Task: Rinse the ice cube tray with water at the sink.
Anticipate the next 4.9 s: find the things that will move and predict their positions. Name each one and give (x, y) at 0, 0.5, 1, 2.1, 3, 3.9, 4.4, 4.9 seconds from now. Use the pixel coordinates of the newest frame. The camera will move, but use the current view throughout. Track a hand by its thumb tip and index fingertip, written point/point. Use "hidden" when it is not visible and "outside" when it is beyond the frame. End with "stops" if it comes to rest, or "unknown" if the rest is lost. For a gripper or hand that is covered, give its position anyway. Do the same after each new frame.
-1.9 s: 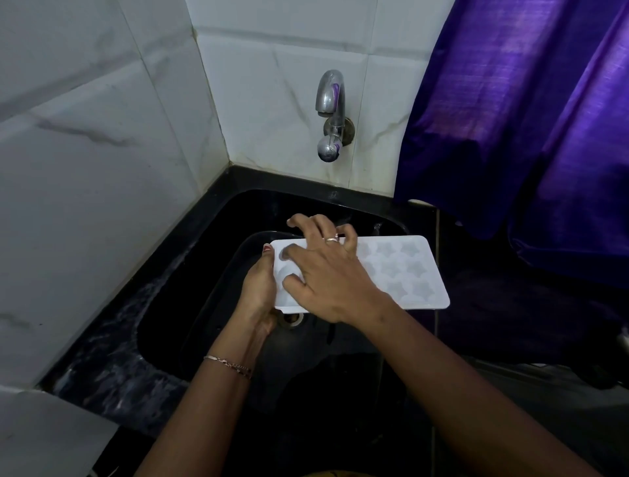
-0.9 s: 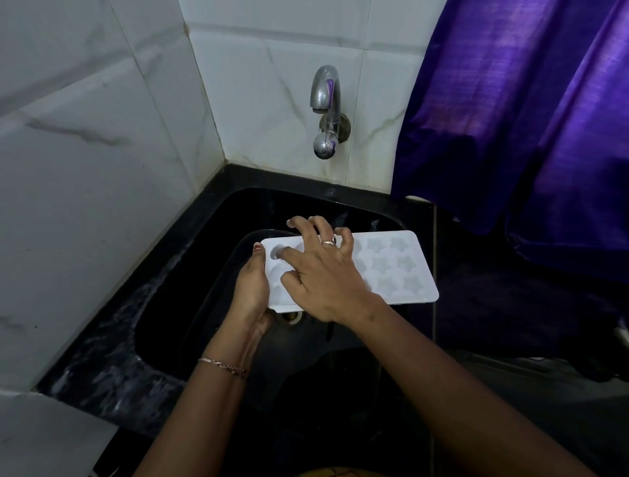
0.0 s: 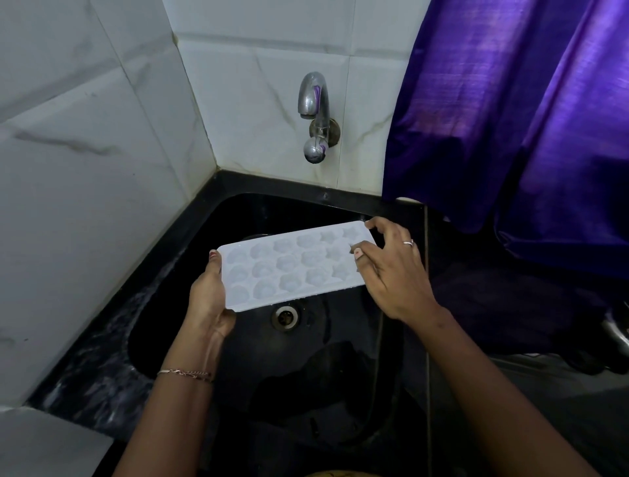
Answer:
white ice cube tray: (300, 266) (298, 262) (303, 260) (304, 260) (310, 260) (320, 258) (317, 259) (323, 258)
left hand: (219, 249)/(244, 255) (218, 235)/(246, 246) (224, 238)/(251, 244) (223, 239)/(252, 245) (227, 238)/(260, 243) (233, 234)/(264, 242) (229, 235)/(261, 241) (236, 232)/(268, 240)
right hand: (361, 250)/(353, 254) (364, 253)/(352, 254) (368, 246)/(360, 244) (350, 259)/(334, 257) (338, 264)/(324, 266) (308, 267)/(300, 264) (310, 268)/(296, 264) (303, 270)/(293, 254)

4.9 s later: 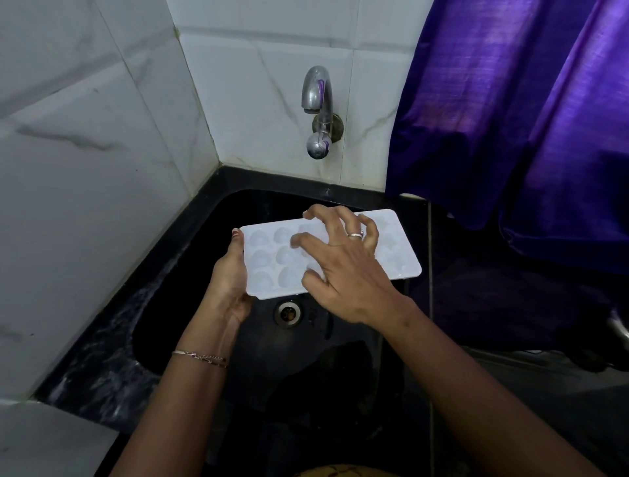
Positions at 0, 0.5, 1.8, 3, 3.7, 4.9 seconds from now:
white ice cube tray: (326, 255) (330, 256) (338, 255) (290, 247) (294, 248) (300, 247)
left hand: (239, 228)/(271, 236) (242, 232)/(277, 240) (251, 230)/(279, 245) (203, 233)/(235, 238) (206, 234)/(239, 237) (213, 231)/(246, 234)
right hand: (307, 266)/(297, 250) (302, 269)/(293, 267) (280, 277)/(268, 269) (343, 261)/(352, 255) (323, 269)/(330, 256) (318, 273)/(318, 256)

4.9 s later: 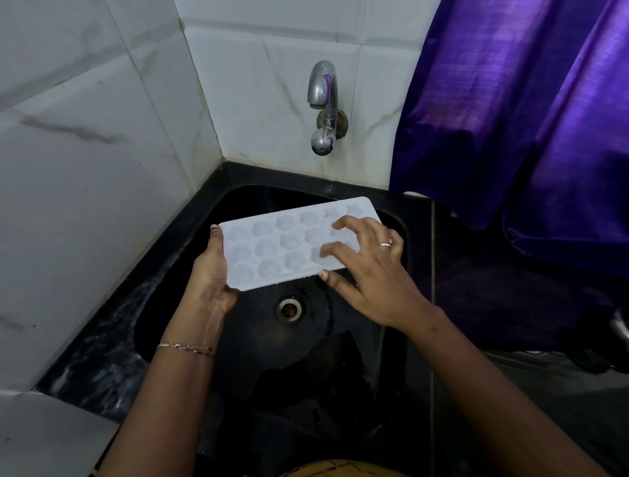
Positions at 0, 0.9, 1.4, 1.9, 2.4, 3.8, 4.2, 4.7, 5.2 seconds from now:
white ice cube tray: (303, 243) (301, 244) (309, 247) (310, 249) (320, 246) (323, 255) (304, 253) (280, 239) (283, 225)
left hand: (216, 226)/(250, 229) (214, 225)/(248, 230) (221, 228)/(255, 234) (224, 226)/(257, 233) (231, 223)/(264, 232) (236, 226)/(263, 242) (218, 227)/(248, 237) (201, 207)/(238, 218) (203, 189)/(240, 199)
right hand: (322, 269)/(321, 253) (316, 263)/(314, 263) (308, 284)/(295, 274) (317, 281)/(297, 276) (283, 295)/(278, 281) (275, 299)/(252, 288) (331, 230)/(334, 202) (355, 231)/(343, 229) (350, 230)/(347, 215)

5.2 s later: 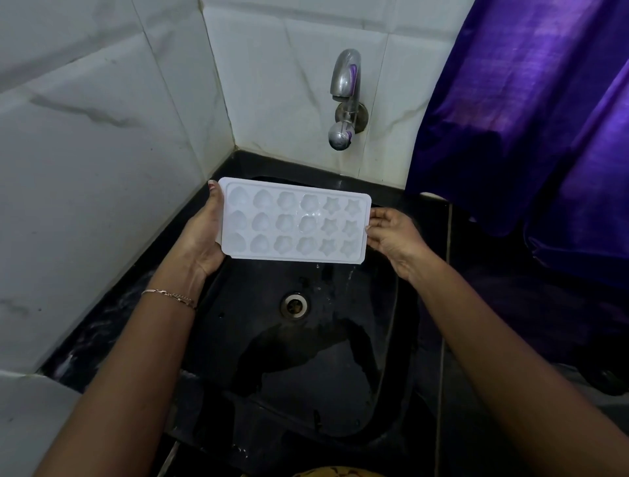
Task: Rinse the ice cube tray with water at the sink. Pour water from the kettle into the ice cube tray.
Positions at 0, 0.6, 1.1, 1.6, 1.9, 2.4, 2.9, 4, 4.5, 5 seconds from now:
white ice cube tray: (295, 221) (298, 205) (302, 193) (304, 182) (305, 181) (313, 185) (306, 183) (315, 236) (379, 260) (515, 362)
left hand: (215, 180)/(252, 192) (215, 163)/(250, 173) (215, 141)/(252, 146) (197, 119)/(223, 104) (195, 128)/(228, 120) (229, 161)/(227, 168) (211, 183)/(229, 162) (217, 211)/(236, 214) (305, 248)/(324, 238) (432, 335)/(439, 316)
right hand: (364, 230)/(362, 215) (371, 219)/(375, 201) (372, 216)/(379, 195) (388, 216)/(388, 199) (401, 211)/(398, 195) (408, 213)/(402, 196) (405, 209)/(404, 177) (409, 237)/(403, 219) (466, 270)/(470, 271) (615, 413)/(619, 399)

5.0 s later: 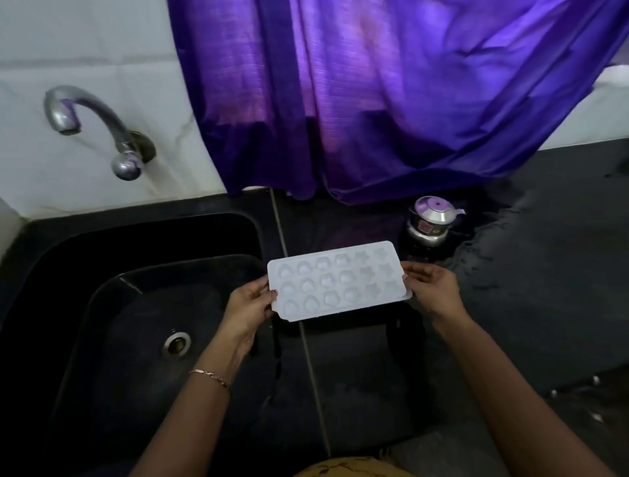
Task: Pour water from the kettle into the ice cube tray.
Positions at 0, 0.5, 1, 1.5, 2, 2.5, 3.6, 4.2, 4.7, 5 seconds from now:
white ice cube tray: (338, 280) (381, 277) stops
small steel kettle with purple lid and handle: (431, 220) (431, 220) (431, 220) (427, 221) (446, 226) (454, 238) (440, 235) (436, 235) stops
left hand: (276, 295)/(279, 278) (329, 293)/(316, 279) (332, 293)/(320, 286) (331, 293)/(321, 283) stops
right hand: (402, 278)/(400, 267) (439, 276)/(437, 265) (471, 219)/(471, 217) (474, 194)/(460, 215) (473, 198)/(468, 206) (474, 208)/(491, 217) (449, 203)/(468, 209) (443, 202)/(461, 210) (445, 201)/(462, 208) (449, 202)/(466, 205)

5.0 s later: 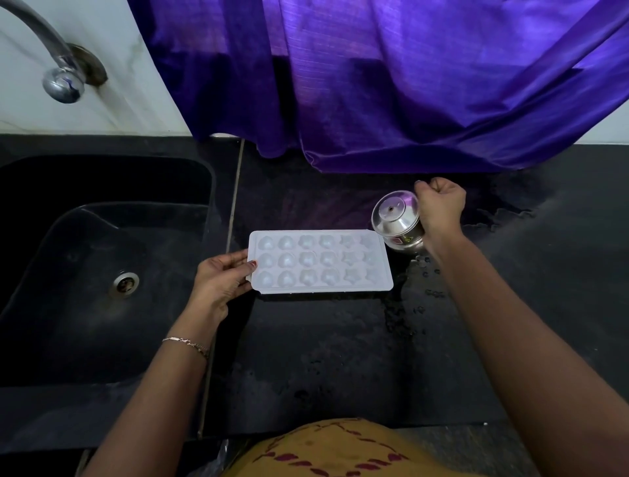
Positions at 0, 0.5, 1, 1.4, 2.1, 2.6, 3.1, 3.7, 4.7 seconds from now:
small steel kettle with purple lid and handle: (400, 220) (386, 216) (381, 216) (379, 216) (365, 212) (358, 211) (356, 210) (336, 209) (333, 211)
right hand: (418, 188)/(431, 195) (397, 180)/(412, 187) (390, 179)/(403, 188) (387, 178)/(399, 189) (375, 174)/(390, 184) (362, 169)/(374, 181) (366, 174)/(380, 181) (341, 173)/(355, 181) (336, 172)/(349, 184)

